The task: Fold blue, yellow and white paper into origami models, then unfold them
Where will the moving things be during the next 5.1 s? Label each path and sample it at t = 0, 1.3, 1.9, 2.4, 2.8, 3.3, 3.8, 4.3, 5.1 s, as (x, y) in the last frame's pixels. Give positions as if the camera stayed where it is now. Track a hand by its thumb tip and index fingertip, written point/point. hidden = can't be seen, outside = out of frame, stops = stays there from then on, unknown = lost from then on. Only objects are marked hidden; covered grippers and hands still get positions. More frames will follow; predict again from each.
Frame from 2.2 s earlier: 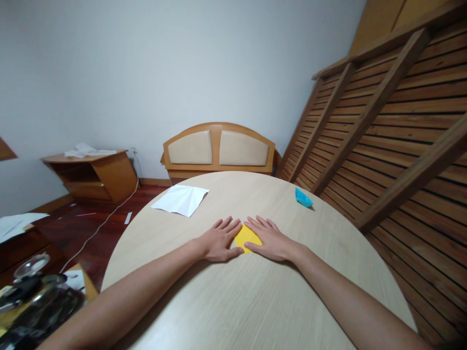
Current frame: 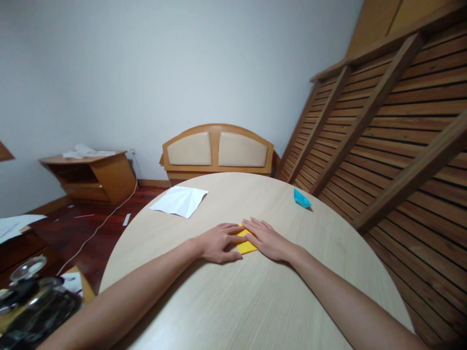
yellow origami paper: (247, 241) (243, 230) (243, 231) (245, 230) (242, 224) (244, 224) (245, 229) (244, 233) (247, 234)
left hand: (242, 260)/(252, 239) (239, 242)/(242, 230) (236, 234)/(239, 230) (234, 235)/(241, 231) (235, 234)/(242, 232) (237, 238)/(243, 231) (236, 231)/(239, 232) (239, 244)/(241, 232) (239, 253)/(245, 233)
right hand: (246, 234)/(241, 224) (248, 242)/(245, 237) (250, 232)/(247, 233) (252, 231)/(247, 229) (247, 243)/(241, 229) (257, 232)/(254, 219) (259, 240)/(247, 233) (259, 243)/(242, 242) (264, 239)/(251, 232)

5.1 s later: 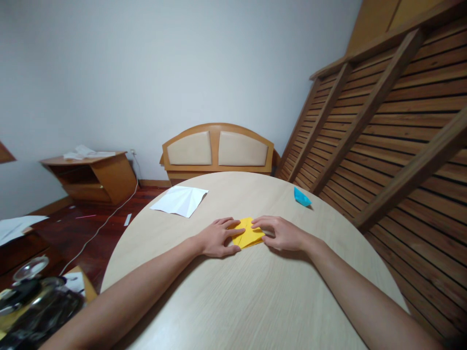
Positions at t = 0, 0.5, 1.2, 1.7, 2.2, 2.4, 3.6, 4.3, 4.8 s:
left hand: (240, 251)/(246, 231) (240, 250)/(247, 234) (238, 252)/(249, 234) (239, 252)/(249, 236) (242, 255)/(253, 242) (242, 255)/(253, 246) (241, 247)/(254, 240) (242, 247)/(254, 240) (241, 239)/(249, 232)
right hand: (264, 238)/(251, 231) (261, 238)/(252, 238) (253, 234)/(251, 237) (251, 231)/(247, 220) (251, 231)/(248, 220) (252, 231)/(249, 219) (251, 250)/(244, 224) (252, 255)/(245, 223) (251, 239)/(243, 225)

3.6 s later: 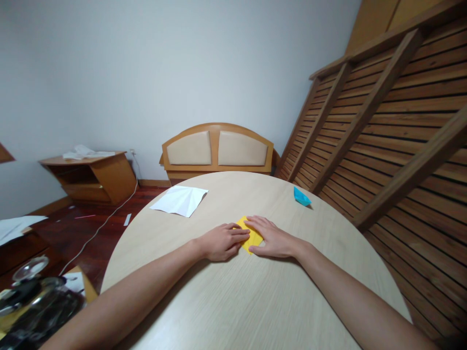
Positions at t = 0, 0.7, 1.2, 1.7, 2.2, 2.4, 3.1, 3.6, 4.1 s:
left hand: (241, 247)/(254, 240) (241, 247)/(254, 240) (241, 238)/(248, 232) (242, 240)/(246, 226) (242, 242)/(244, 236) (241, 244)/(244, 238) (241, 243)/(246, 228) (243, 232)/(244, 227) (235, 237)/(241, 235)
right hand: (250, 250)/(244, 224) (252, 254)/(245, 223) (250, 239)/(243, 225) (250, 234)/(242, 225) (249, 235)/(243, 229) (249, 236)/(245, 233) (248, 232)/(243, 227) (256, 235)/(245, 230) (260, 237)/(254, 238)

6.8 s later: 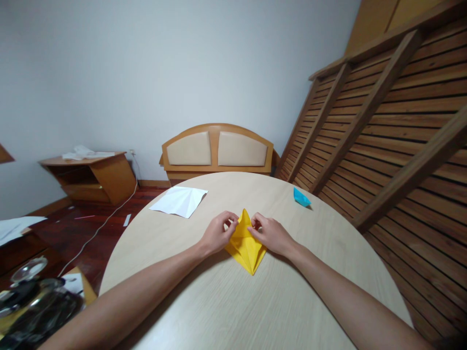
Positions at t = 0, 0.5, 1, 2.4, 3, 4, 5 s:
yellow origami paper: (246, 244) (245, 245) (243, 244) (247, 252) (249, 256) (241, 244) (241, 236)
left hand: (237, 222)/(239, 225) (238, 220)/(238, 224) (231, 228)/(232, 224) (238, 225)/(237, 228) (237, 224)/(237, 227) (234, 218)/(231, 211) (232, 223)/(231, 227)
right hand: (250, 228)/(252, 228) (249, 228)/(251, 228) (249, 228)/(251, 227) (246, 228)/(245, 226) (246, 230)/(241, 226) (239, 244)/(237, 245) (242, 241)/(235, 231)

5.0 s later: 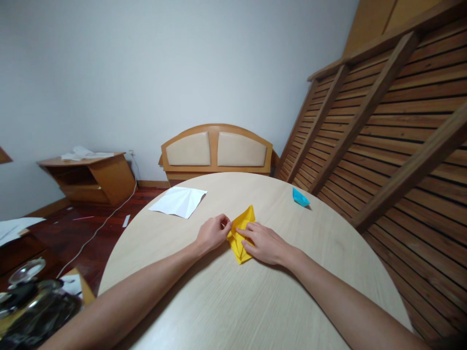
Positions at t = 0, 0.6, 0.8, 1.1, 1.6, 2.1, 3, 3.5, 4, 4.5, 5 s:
yellow origami paper: (240, 236) (242, 236) (242, 236) (244, 236) (246, 236) (245, 235) (242, 231) (244, 232) (243, 228) stops
left hand: (231, 223)/(230, 227) (235, 223)/(237, 225) (235, 224)/(239, 226) (238, 228)/(241, 234) (240, 239)/(244, 239) (240, 241)/(248, 238) (229, 228)/(232, 221) (233, 229)/(239, 219) (232, 226)/(236, 208) (233, 227)/(228, 213) (241, 234)/(242, 219)
right hand: (242, 241)/(235, 231) (242, 241)/(237, 231) (242, 241)/(238, 235) (253, 236)/(246, 238) (250, 235)/(245, 234) (250, 239)/(242, 234) (250, 239)/(243, 236) (250, 237)/(242, 235) (249, 235)/(241, 234) (250, 234)/(242, 232) (252, 232)/(243, 231)

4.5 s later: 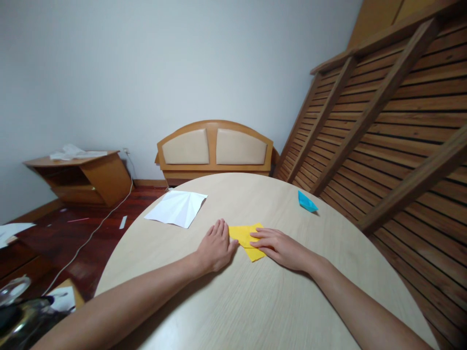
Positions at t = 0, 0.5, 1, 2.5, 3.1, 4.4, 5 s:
left hand: (238, 241)/(232, 223) (247, 249)/(247, 230) (244, 247)/(239, 224) (243, 242)/(245, 243) (238, 227)/(234, 227) (245, 256)/(251, 249) (246, 248)/(245, 246)
right hand: (257, 249)/(249, 246) (260, 247)/(249, 245) (262, 245)/(250, 244) (258, 241)/(254, 247) (259, 231)/(255, 228) (256, 257)/(253, 252) (257, 250)/(253, 246)

